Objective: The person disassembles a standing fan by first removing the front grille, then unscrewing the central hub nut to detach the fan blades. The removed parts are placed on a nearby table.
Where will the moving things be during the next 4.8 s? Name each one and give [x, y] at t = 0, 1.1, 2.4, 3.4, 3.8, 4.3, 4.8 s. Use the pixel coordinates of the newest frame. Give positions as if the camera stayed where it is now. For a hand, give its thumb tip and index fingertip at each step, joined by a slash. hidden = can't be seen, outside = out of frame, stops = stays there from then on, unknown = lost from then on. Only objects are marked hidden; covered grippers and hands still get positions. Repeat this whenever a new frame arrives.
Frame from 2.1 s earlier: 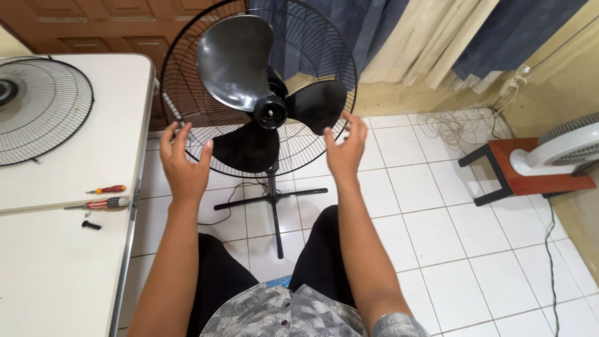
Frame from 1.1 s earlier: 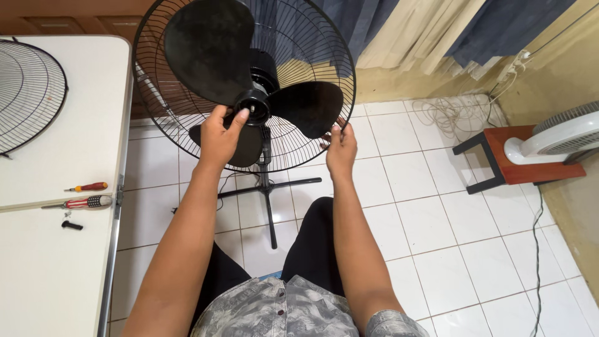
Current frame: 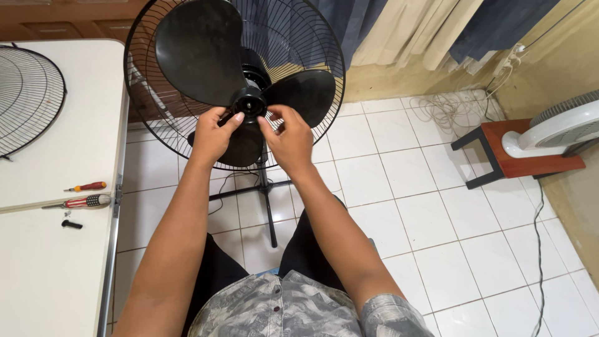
black three-blade fan propeller: [249, 106] [249, 108] [248, 114] [247, 121] [238, 135] [221, 149] [209, 156]
left hand: [242, 116]/[241, 112] [244, 118]/[243, 106] [241, 123]/[242, 113] [240, 129]/[241, 119] [233, 141]/[236, 139] [197, 153]/[206, 150] [135, 195]/[117, 178]
right hand: [260, 119]/[269, 108] [252, 107]/[269, 105] [325, 125]/[351, 112] [319, 119]/[333, 108] [293, 153]/[320, 137] [250, 169]/[249, 165] [252, 168]/[253, 164]

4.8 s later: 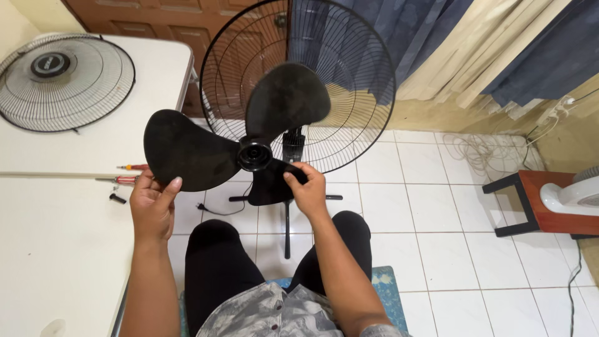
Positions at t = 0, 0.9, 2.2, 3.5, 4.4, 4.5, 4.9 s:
black three-blade fan propeller: [254, 155] [173, 177] [84, 200] [32, 188] [24, 188] [23, 185] [26, 180]
left hand: [179, 180]/[167, 162] [59, 223]/[69, 218] [68, 269]/[60, 262] [61, 240]/[42, 242] [67, 237]/[33, 232] [66, 235]/[34, 228] [65, 232]/[34, 220]
right hand: [286, 173]/[287, 170] [219, 171]/[226, 151] [90, 245]/[95, 234] [68, 196]/[75, 197] [66, 194]/[75, 190] [62, 194]/[73, 186] [66, 191]/[73, 179]

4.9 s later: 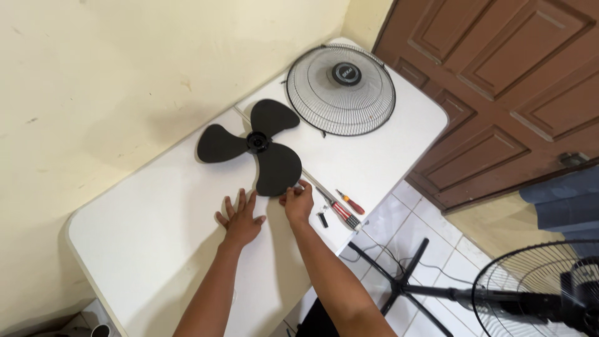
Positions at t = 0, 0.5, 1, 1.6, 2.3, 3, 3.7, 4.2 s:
black standing fan with rear grille: [582, 307] [582, 307] [582, 307] [582, 307] [582, 307] [583, 302] [596, 312] [583, 306]
left hand: [263, 219]/[254, 192] [264, 217]/[254, 189] [263, 216]/[250, 189] [337, 236]/[333, 216] [495, 312]/[504, 288] [564, 267]/[553, 234] [573, 294]/[577, 282] [550, 287]/[557, 277]
right hand: [289, 189]/[297, 181] [287, 180]/[291, 178] [297, 195]/[302, 187] [379, 242]/[382, 234] outside/[550, 336] outside outside outside

